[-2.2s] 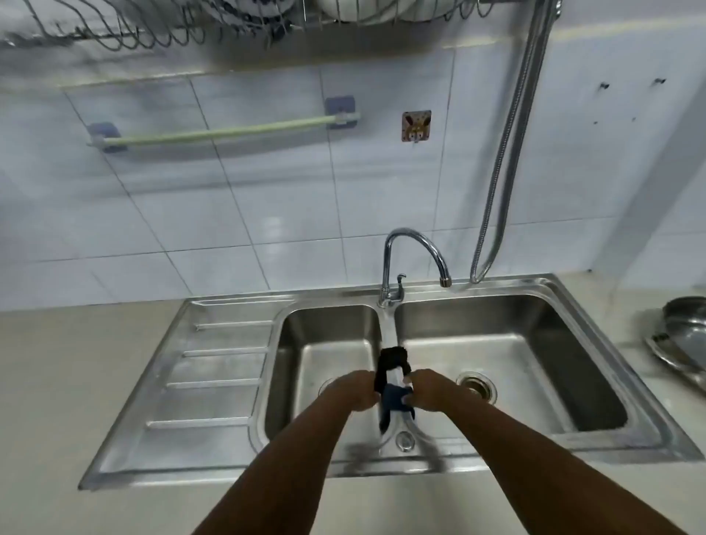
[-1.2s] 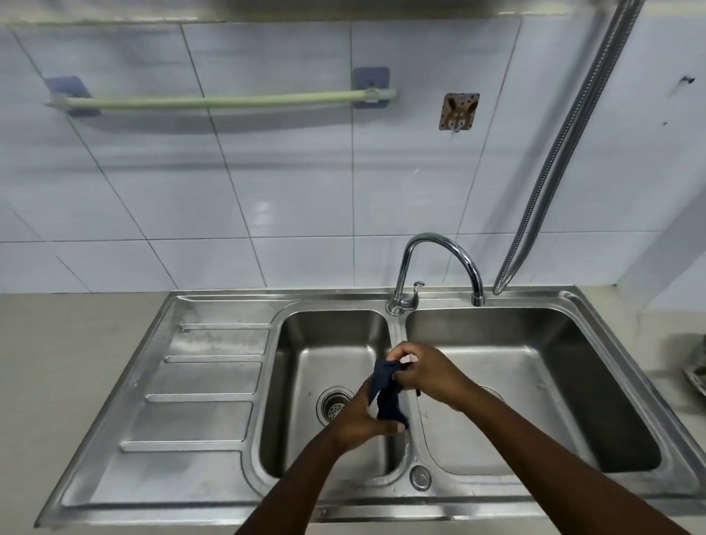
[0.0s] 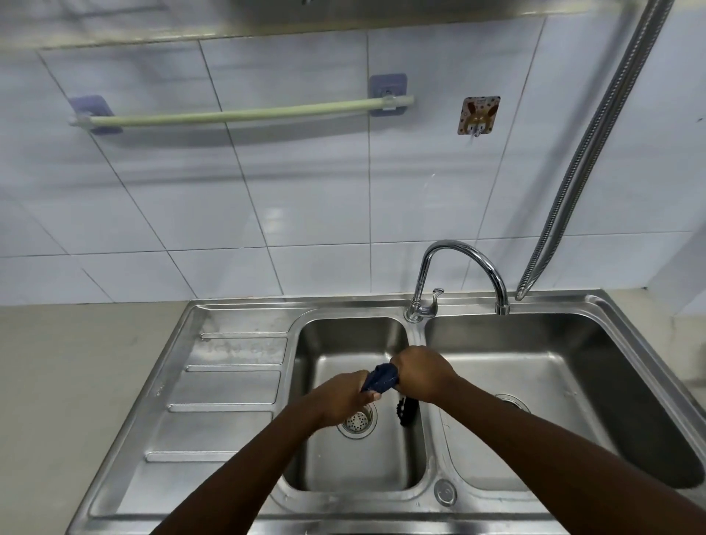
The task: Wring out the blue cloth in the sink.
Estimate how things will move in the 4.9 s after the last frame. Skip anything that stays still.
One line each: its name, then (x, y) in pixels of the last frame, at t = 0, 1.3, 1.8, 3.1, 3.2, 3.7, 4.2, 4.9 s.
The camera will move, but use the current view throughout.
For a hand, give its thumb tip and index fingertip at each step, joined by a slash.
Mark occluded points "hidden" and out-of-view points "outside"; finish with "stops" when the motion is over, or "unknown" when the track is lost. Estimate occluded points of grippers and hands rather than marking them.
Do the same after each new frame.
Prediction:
blue cloth: (381, 378) (369, 396) (376, 390) (370, 395) (368, 392) (372, 395) (374, 393) (358, 384)
left hand: (380, 393)/(373, 390) (368, 408)/(377, 405) (380, 398)/(373, 399) (371, 403)/(383, 417) (373, 403)/(370, 412) (361, 402)/(357, 396) (355, 395)/(354, 392) (343, 366)/(342, 373)
right hand: (394, 376)/(399, 372) (401, 389)/(391, 381) (387, 392)/(394, 391) (374, 378)/(371, 373) (374, 383)/(373, 380) (381, 402)/(392, 405) (379, 406)/(391, 411) (373, 382)/(363, 369)

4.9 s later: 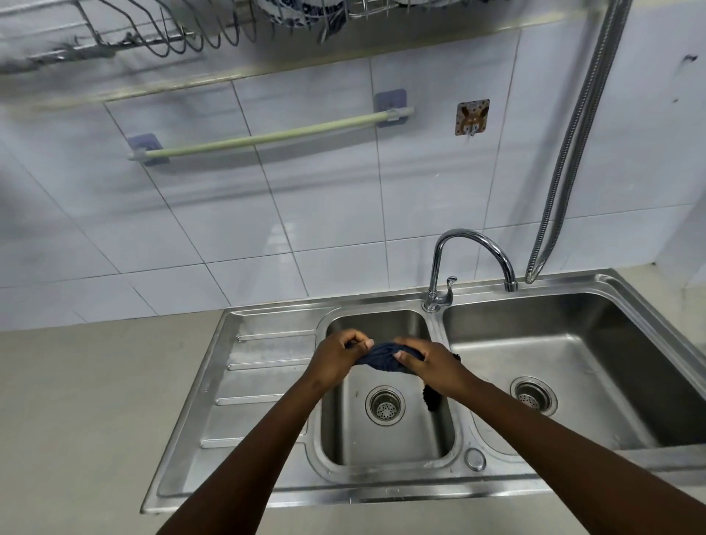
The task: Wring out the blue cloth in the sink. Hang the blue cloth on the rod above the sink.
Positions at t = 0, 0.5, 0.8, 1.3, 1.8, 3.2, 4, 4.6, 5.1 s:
blue cloth: (385, 356) (388, 358) (399, 374) (388, 333) (385, 344) (363, 322) (368, 288) (370, 312) (320, 263)
left hand: (371, 342)/(370, 349) (365, 319)/(368, 314) (382, 318)/(380, 315) (398, 271)/(392, 275) (382, 275)/(378, 273) (276, 287)/(280, 291) (286, 267)/(292, 272) (270, 277)/(278, 283) (204, 232)/(207, 247)
right hand: (398, 354)/(389, 344) (405, 351)/(387, 333) (386, 349)/(402, 344) (383, 327)/(394, 306) (390, 321)/(402, 316) (429, 280)/(442, 281) (441, 258)/(436, 267) (429, 253)/(432, 265) (382, 197)/(380, 210)

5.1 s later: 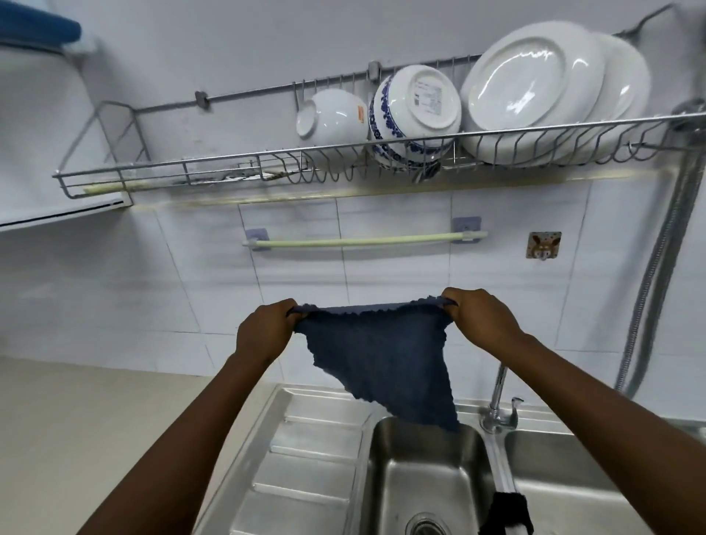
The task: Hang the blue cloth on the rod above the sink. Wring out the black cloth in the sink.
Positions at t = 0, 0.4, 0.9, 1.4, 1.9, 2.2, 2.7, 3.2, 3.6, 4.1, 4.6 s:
blue cloth: (386, 355) (347, 280) (341, 265) (334, 265) (327, 263) (322, 266) (315, 264) (307, 256) stops
black cloth: (507, 513) (507, 513) (507, 513) (507, 513) (507, 513) (507, 513) (507, 513) (507, 513) (507, 513) (495, 500) (501, 519)
left hand: (293, 312)/(293, 325) (282, 234)/(286, 228) (290, 229)/(299, 233) (287, 225)/(277, 217) (274, 228)/(274, 228) (265, 250)/(273, 236) (263, 244)/(272, 235) (279, 269)/(281, 250) (392, 378)/(397, 356) (481, 514)/(484, 483) outside/(477, 505)
right hand: (452, 304)/(449, 315) (404, 225)/(400, 217) (383, 223)/(380, 229) (365, 229)/(365, 235) (363, 232)/(364, 233) (367, 247)/(357, 235) (359, 253)/(349, 230) (385, 290)/(379, 274) (460, 406)/(454, 388) (524, 516)/(505, 481) (524, 523)/(517, 507)

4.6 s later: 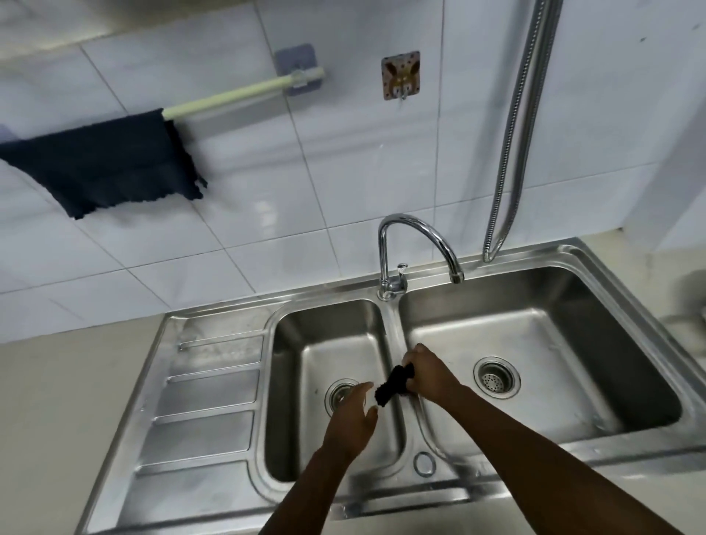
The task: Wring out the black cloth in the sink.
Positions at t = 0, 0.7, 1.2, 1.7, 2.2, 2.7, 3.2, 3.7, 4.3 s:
black cloth: (395, 383) (388, 370) (355, 368) (325, 383) (319, 363) (318, 359) (300, 349) (306, 355) (326, 363)
left hand: (373, 407)/(370, 382) (393, 377)/(395, 376) (347, 326)/(382, 363) (341, 378)/(355, 387) (320, 372)/(316, 362) (304, 360)/(305, 349) (294, 343)/(316, 345) (302, 352)/(323, 356) (322, 355)/(317, 352)
right hand: (411, 384)/(406, 372) (415, 339)/(393, 331) (389, 369)/(375, 328) (353, 334)/(343, 319) (341, 347)/(344, 344) (326, 373)/(350, 371) (339, 332)/(334, 323) (341, 329)/(333, 328) (334, 367)/(351, 368)

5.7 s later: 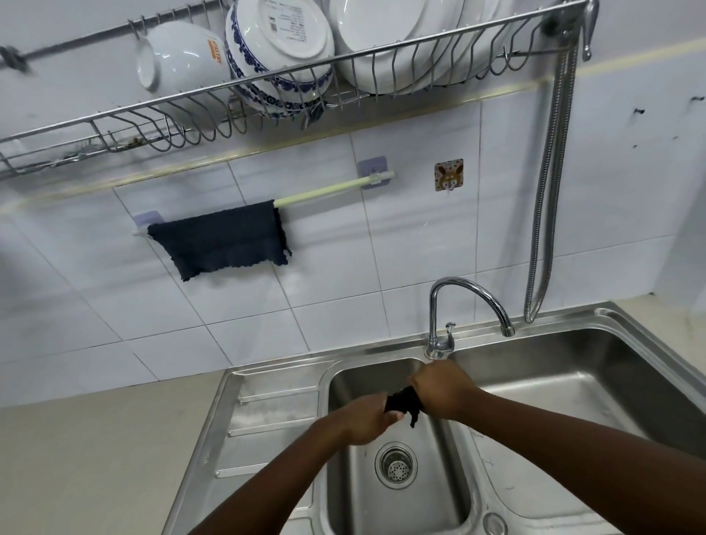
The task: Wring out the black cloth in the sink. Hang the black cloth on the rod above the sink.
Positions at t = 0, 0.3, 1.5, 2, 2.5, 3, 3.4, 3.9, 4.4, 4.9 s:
black cloth: (405, 403) (406, 402) (397, 388) (405, 399) (402, 396) (423, 394) (410, 412) (412, 384) (410, 382) (400, 360)
left hand: (402, 414)/(395, 420) (384, 403)/(382, 391) (370, 392)/(380, 381) (388, 392)/(388, 385) (392, 401)/(382, 395) (410, 378)/(404, 376) (406, 366)/(396, 372) (347, 375)/(337, 373) (344, 355)/(338, 349) (321, 328)/(326, 332)
right hand: (425, 398)/(430, 396) (419, 402)/(432, 402) (397, 416)/(412, 408) (404, 420)/(411, 422) (425, 370)/(421, 387) (401, 337)/(422, 355) (434, 370)/(428, 362) (457, 332)/(459, 339) (466, 329)/(469, 330) (460, 312)/(464, 316)

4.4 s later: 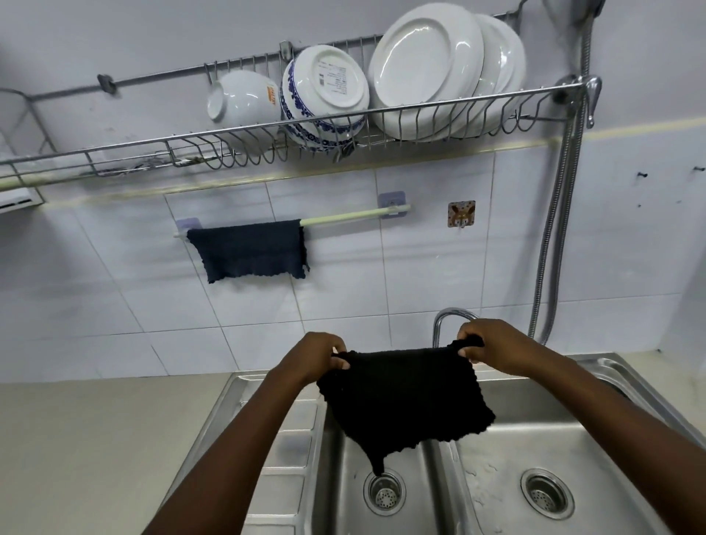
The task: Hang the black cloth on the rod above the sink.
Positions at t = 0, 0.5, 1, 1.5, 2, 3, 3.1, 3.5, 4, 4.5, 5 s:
black cloth: (405, 397) (398, 376) (407, 392) (399, 399) (328, 297) (330, 242) stops
left hand: (346, 365)/(342, 360) (329, 338)/(333, 342) (329, 356)/(332, 358) (319, 362)/(319, 370) (259, 245)/(262, 257) (285, 217)/(293, 217) (285, 212)/(289, 215) (286, 217)/(282, 220) (287, 231)/(292, 226) (284, 222)/(285, 221) (274, 229)/(268, 231)
right hand: (462, 354)/(463, 354) (457, 338)/(460, 342) (466, 350)/(471, 353) (462, 352)/(466, 353) (402, 242)/(412, 248) (366, 209)/(363, 206) (362, 207)/(363, 207) (365, 209)/(367, 203) (367, 204)/(370, 207) (372, 208)/(375, 213) (377, 208)/(382, 211)

